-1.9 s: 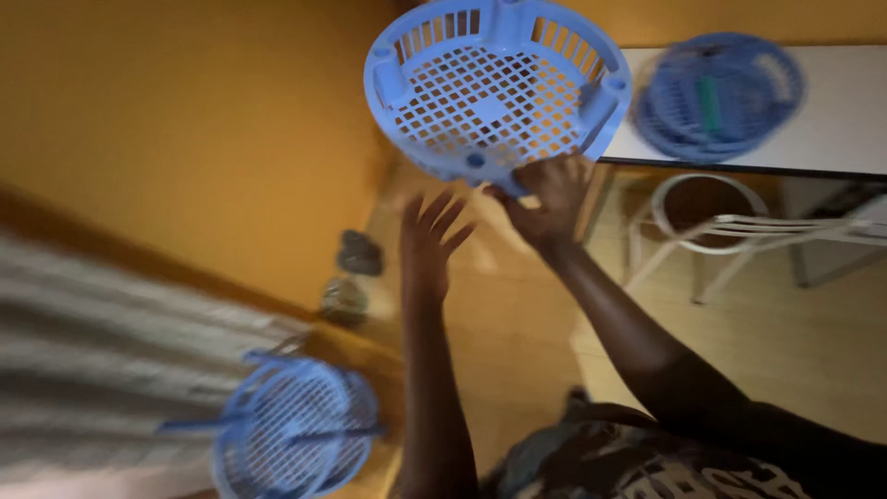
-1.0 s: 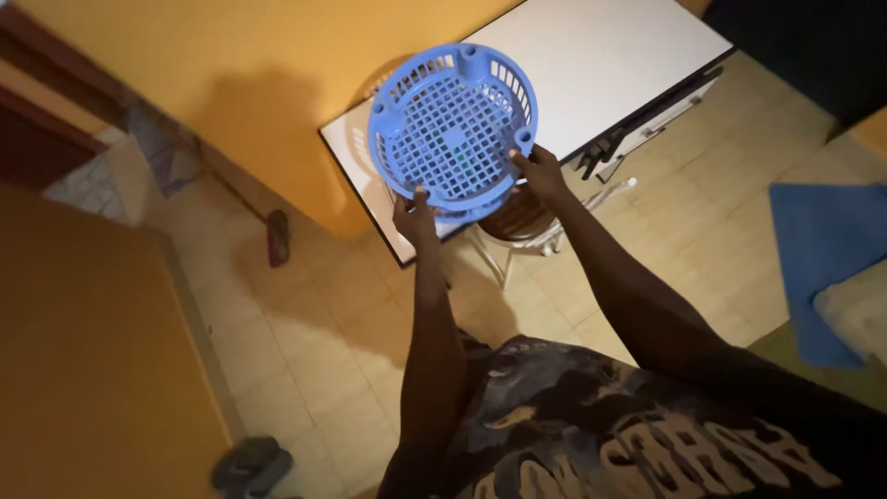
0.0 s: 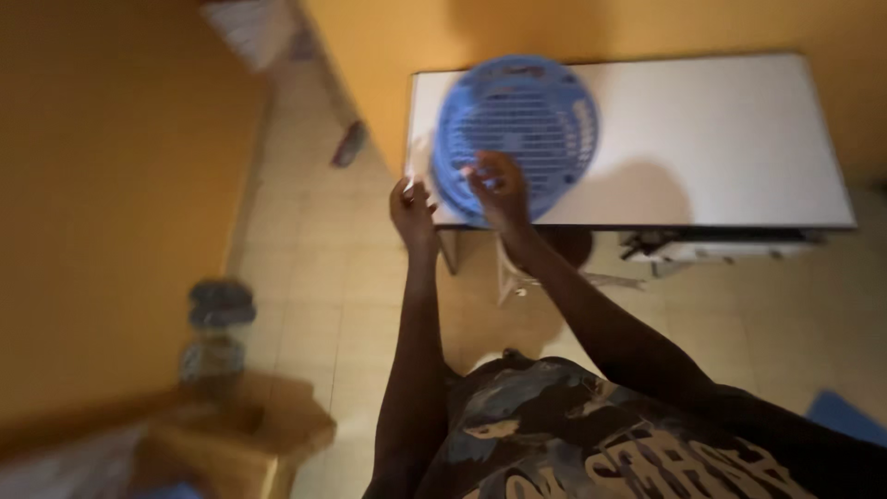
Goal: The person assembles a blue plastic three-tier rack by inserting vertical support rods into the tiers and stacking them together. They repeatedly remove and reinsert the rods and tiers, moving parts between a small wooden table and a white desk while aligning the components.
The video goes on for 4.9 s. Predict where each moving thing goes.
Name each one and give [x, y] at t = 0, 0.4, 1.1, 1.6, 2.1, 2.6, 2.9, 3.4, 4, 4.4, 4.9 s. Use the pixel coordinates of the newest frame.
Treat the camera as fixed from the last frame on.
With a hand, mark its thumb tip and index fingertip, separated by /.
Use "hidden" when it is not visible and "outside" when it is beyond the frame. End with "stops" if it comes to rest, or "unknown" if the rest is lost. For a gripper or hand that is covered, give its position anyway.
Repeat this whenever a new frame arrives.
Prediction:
left hand: [419, 183]/[410, 178] [210, 357]/[227, 310] outside outside outside outside outside outside outside outside outside
right hand: [469, 177]/[479, 162] [268, 461]/[217, 423] [231, 481]/[221, 467] [255, 472]/[229, 474] [223, 463]/[212, 465] [60, 485]/[65, 476] outside outside outside outside [76, 488]/[57, 479]

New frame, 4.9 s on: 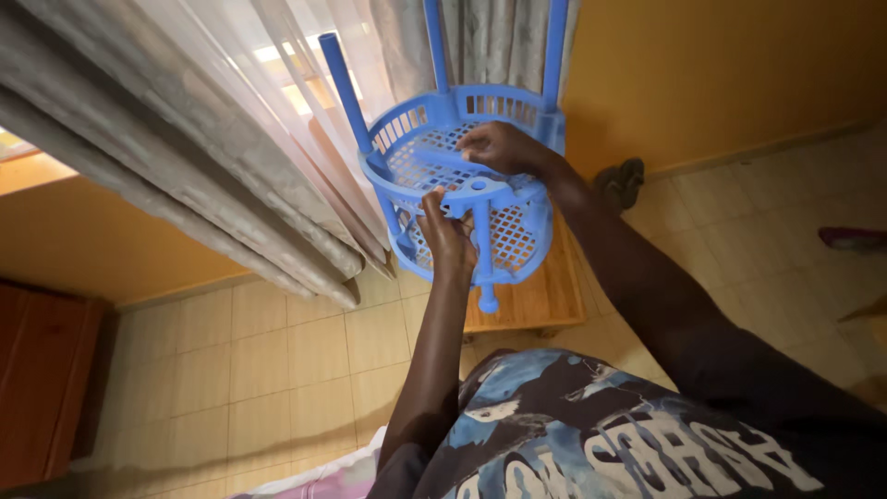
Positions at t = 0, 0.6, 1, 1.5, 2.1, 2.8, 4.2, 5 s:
blue plastic tiered rack: [466, 187] [461, 184] [463, 206] [470, 209] [476, 207] [468, 210] [480, 203] [449, 173]
blue plastic support rod: [455, 161] [461, 120] [487, 137] hidden hidden hidden hidden [436, 129]
blue plastic support rod: [556, 49] [532, 36] [536, 40] [468, 71] [482, 89] [472, 81] [491, 64] [482, 122]
blue plastic support rod: [437, 42] [434, 32] [499, 50] [533, 51] [563, 55] [539, 58] [576, 41] [543, 43]
left hand: [436, 188]/[441, 183] [377, 179]/[407, 172] [345, 153]/[402, 171] [470, 163]/[517, 171] [447, 180]/[506, 197] [443, 178]/[492, 196] [438, 187]/[494, 203] [394, 178]/[450, 194]
right hand: [471, 152]/[467, 139] [544, 108]/[545, 93] [526, 77]/[524, 115] [462, 99]/[472, 133] [459, 62]/[469, 100] [449, 56]/[465, 95] [489, 7]/[489, 67] [562, 65]/[574, 60]

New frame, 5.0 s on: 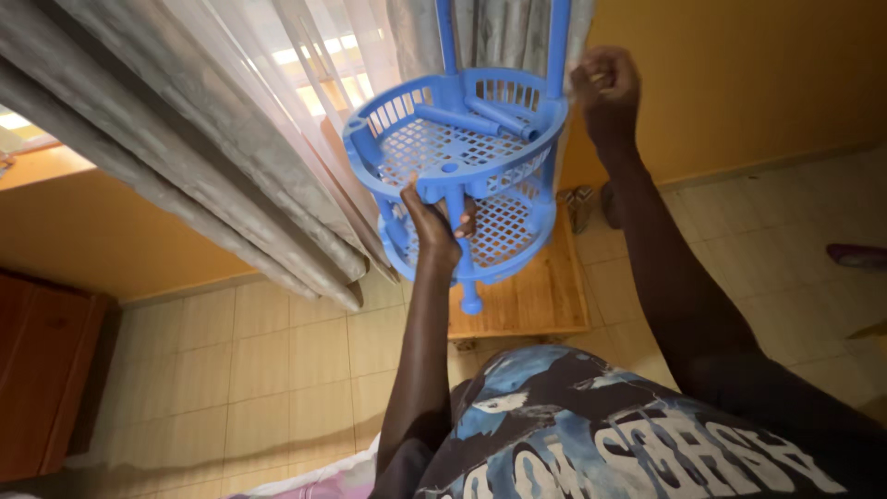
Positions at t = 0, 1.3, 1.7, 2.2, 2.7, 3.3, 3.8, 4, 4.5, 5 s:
blue plastic tiered rack: [460, 173] [505, 195] [496, 178] [474, 169] [460, 194] [481, 245] [477, 243] [473, 238] [459, 230] [470, 212]
blue plastic support rod: [559, 44] [510, 95] [503, 105] [493, 100] [484, 154] [490, 133] [475, 128] [480, 122] [452, 169] [455, 157]
left hand: [406, 176]/[460, 193] [464, 157]/[470, 147] [457, 168]/[466, 173] [449, 171]/[456, 174] [450, 206]/[459, 210] [452, 179]/[465, 199] [443, 181]/[455, 208] [444, 182]/[460, 203] [414, 176]/[424, 181] [388, 169]/[412, 184]
right hand: [573, 69]/[585, 65] [504, 79]/[497, 105] [483, 88]/[497, 129] [467, 103]/[480, 134] [461, 154]/[470, 174] [494, 104]/[482, 137] [485, 98]/[467, 133] [499, 81]/[484, 126] [464, 150]/[463, 154] [484, 205]/[490, 168]

